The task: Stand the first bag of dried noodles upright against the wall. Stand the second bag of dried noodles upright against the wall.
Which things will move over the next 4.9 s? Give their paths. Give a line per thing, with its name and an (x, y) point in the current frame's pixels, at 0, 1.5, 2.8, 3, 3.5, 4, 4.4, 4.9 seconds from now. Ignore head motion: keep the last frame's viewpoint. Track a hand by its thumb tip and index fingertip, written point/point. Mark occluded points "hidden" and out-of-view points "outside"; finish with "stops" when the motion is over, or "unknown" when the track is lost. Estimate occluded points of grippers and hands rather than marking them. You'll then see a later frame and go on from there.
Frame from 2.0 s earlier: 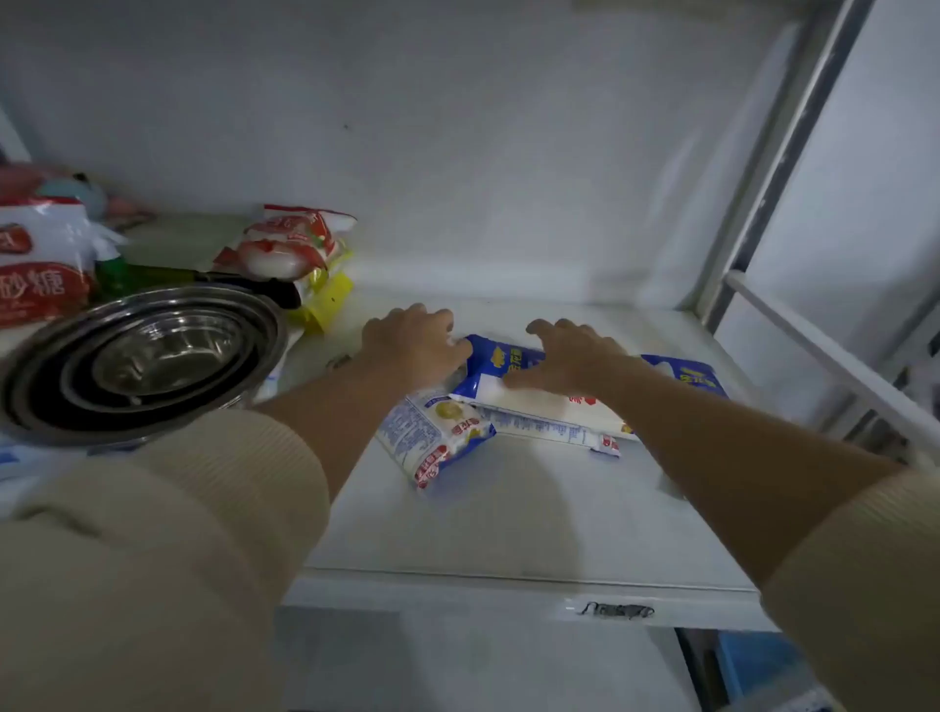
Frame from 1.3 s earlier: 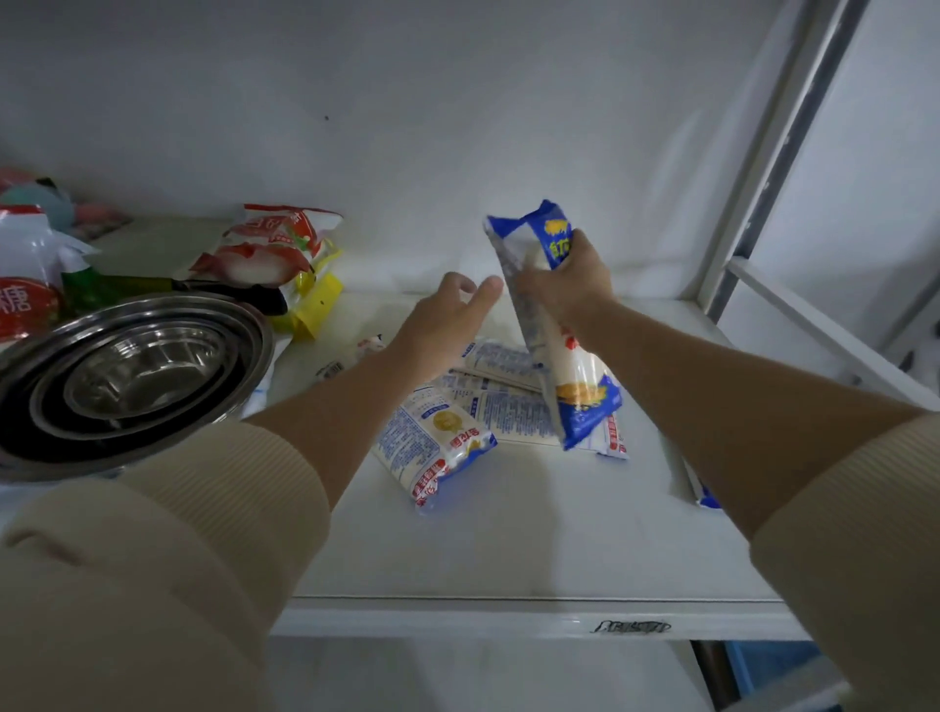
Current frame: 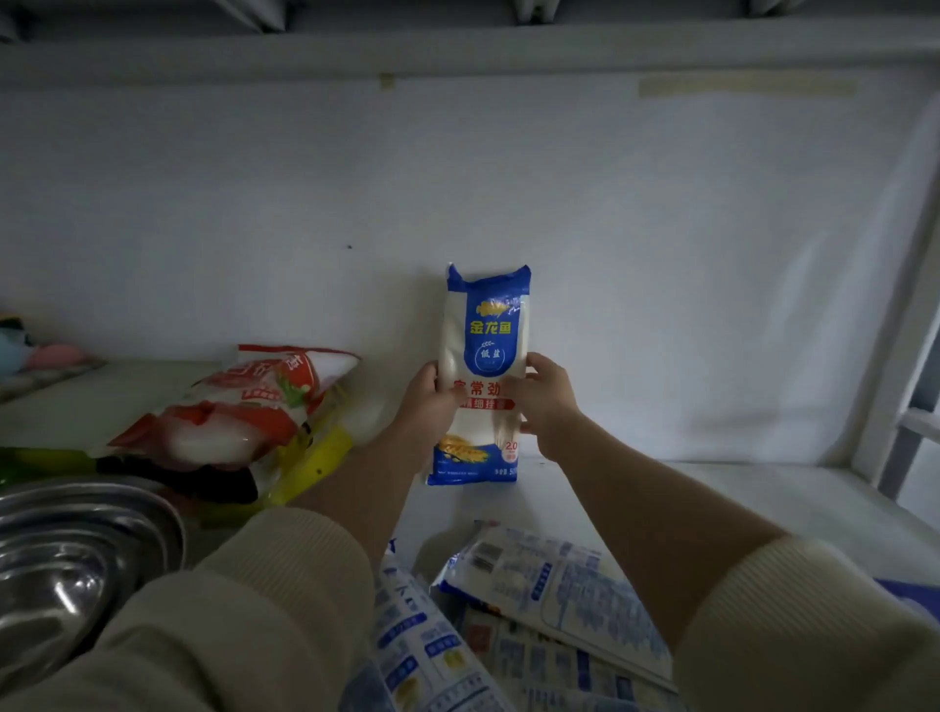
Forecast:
blue and white noodle bag: (570, 598) (602, 610) (572, 436) (551, 399) (596, 349) (561, 389) (565, 389) (566, 379)
left hand: (470, 386)/(464, 374) (514, 564)/(511, 552) (562, 396)/(565, 385) (543, 378)/(554, 340) (569, 390)/(549, 367) (536, 416)/(520, 418) (525, 423)/(521, 432) (514, 410)/(521, 416)
right hand: (501, 377)/(501, 369) (558, 652)/(569, 564) (591, 455)/(564, 378) (574, 409)/(585, 405) (590, 379)/(588, 364) (574, 410)/(573, 394) (583, 400)/(583, 385) (595, 399)/(583, 384)

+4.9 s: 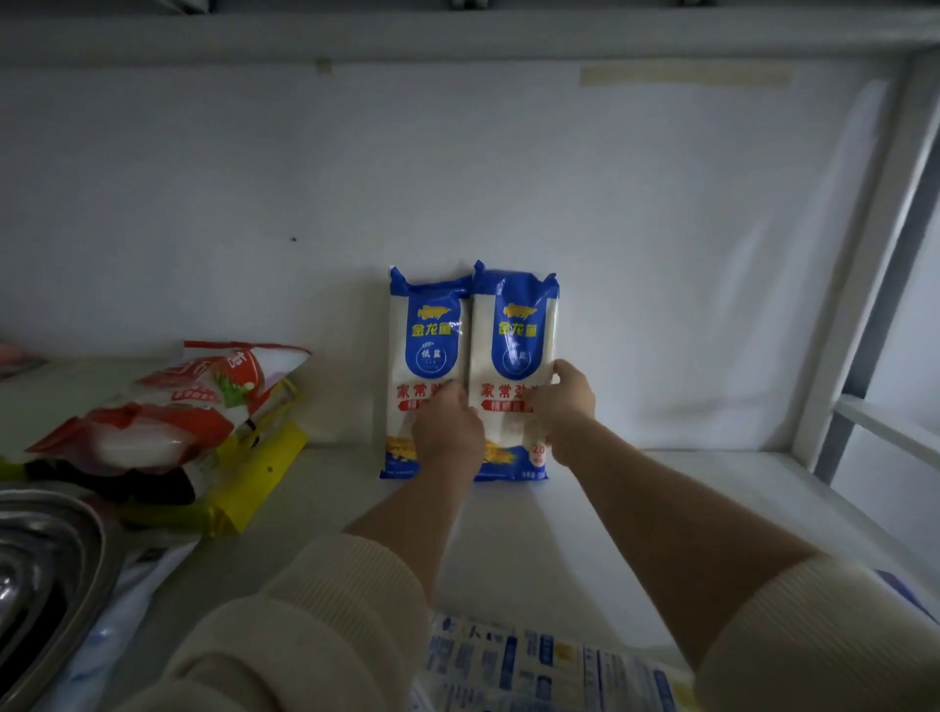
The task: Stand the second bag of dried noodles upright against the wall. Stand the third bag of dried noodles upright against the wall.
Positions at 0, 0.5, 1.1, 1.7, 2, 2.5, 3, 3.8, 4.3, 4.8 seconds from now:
blue and white noodle bag: outside outside outside outside outside (438, 469) (580, 394) (588, 385) stops
blue and white noodle bag: (551, 678) (551, 678) (551, 678) (551, 678) (551, 678) (551, 678) (551, 678) (551, 678) (551, 678) (583, 706)
left hand: (464, 404)/(470, 410) (485, 435)/(472, 428) outside/(564, 659) outside/(289, 651) outside/(284, 693) (444, 451)/(419, 417) (575, 393)/(559, 370) (576, 386)/(553, 389) (586, 377)/(564, 374) outside/(635, 689)
right hand: (544, 391)/(532, 377) (543, 393)/(569, 383) (597, 544)/(612, 532) outside outside/(332, 645) (533, 484)/(502, 435) (605, 381)/(602, 364) (609, 385)/(607, 367) (620, 363)/(639, 342) (676, 552)/(673, 525)

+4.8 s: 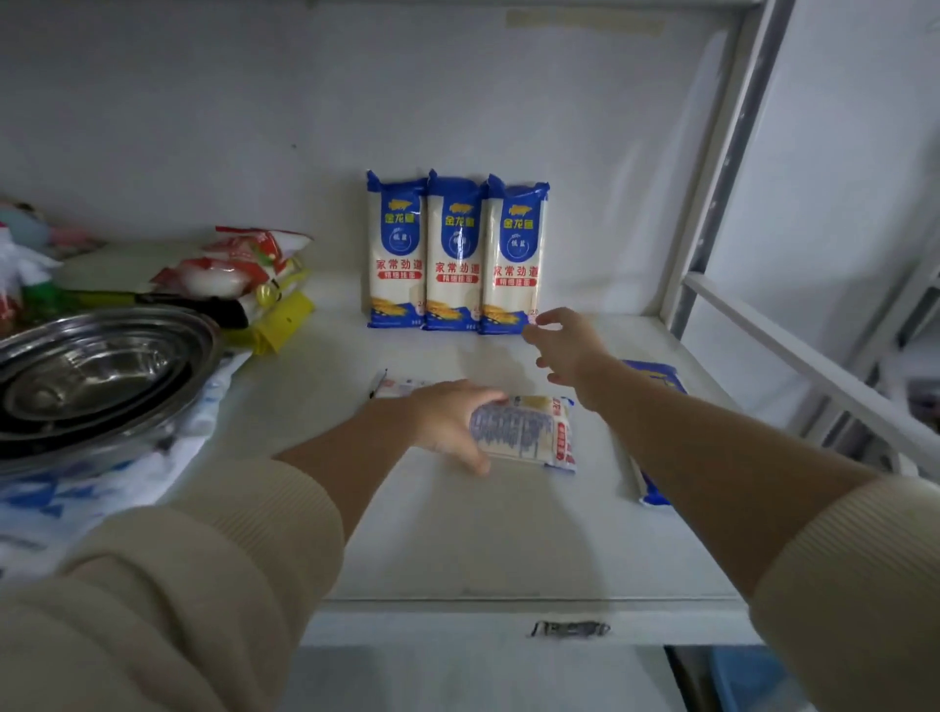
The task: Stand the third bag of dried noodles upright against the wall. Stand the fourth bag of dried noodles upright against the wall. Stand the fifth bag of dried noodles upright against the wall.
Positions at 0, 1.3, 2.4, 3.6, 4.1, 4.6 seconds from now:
blue and white noodle bag: (482, 421) (573, 234) (574, 262) stops
blue and white noodle bag: (656, 426) (656, 426) (656, 426) (710, 440) (700, 366) (680, 253)
left hand: (493, 468)/(504, 403) (566, 247)/(555, 235) (547, 261)/(546, 259) (664, 404)/(618, 399) (672, 345)/(660, 338) (626, 274)/(643, 272)
right hand: (524, 328)/(533, 324) (590, 212)/(592, 219) (590, 248)/(588, 243) (678, 339)/(684, 343) (669, 337)/(669, 346) (665, 244)/(682, 236)

